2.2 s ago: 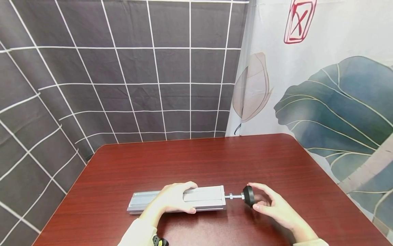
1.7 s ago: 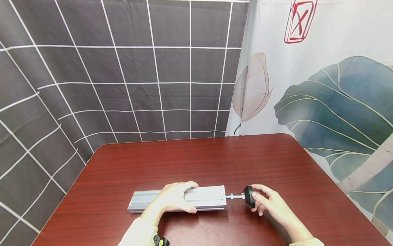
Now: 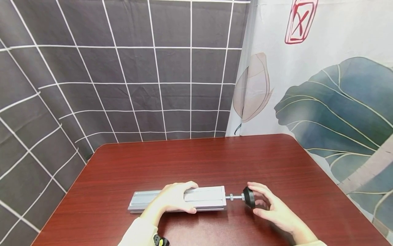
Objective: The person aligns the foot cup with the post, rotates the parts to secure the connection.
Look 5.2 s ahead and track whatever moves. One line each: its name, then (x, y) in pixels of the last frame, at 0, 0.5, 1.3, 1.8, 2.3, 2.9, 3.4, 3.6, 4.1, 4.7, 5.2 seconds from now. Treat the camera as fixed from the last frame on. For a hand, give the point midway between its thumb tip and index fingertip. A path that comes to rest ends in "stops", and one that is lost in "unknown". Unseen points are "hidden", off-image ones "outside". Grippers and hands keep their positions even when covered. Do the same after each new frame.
right hand: (254, 199) (255, 192) (253, 198) (254, 193) (254, 199) (251, 190) (254, 200) (253, 198) (253, 194) (254, 204) (252, 194)

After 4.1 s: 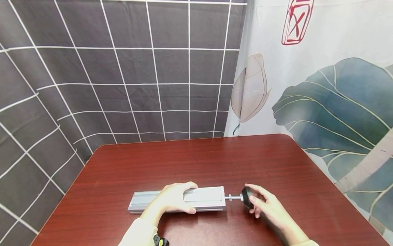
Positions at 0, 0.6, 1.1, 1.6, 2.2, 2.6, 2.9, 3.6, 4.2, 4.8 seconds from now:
right hand: (251, 193) (252, 203) (251, 193) (253, 200) (250, 193) (249, 189) (249, 187) (250, 196) (250, 188) (248, 194)

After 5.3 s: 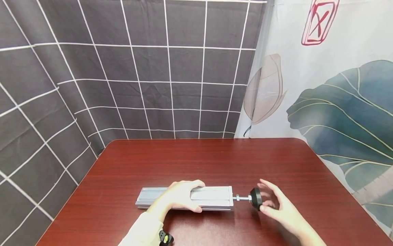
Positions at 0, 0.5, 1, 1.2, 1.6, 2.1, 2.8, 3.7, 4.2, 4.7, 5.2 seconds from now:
right hand: (263, 194) (260, 200) (263, 200) (263, 203) (261, 199) (264, 201) (265, 198) (264, 199) (264, 205) (262, 200) (265, 204)

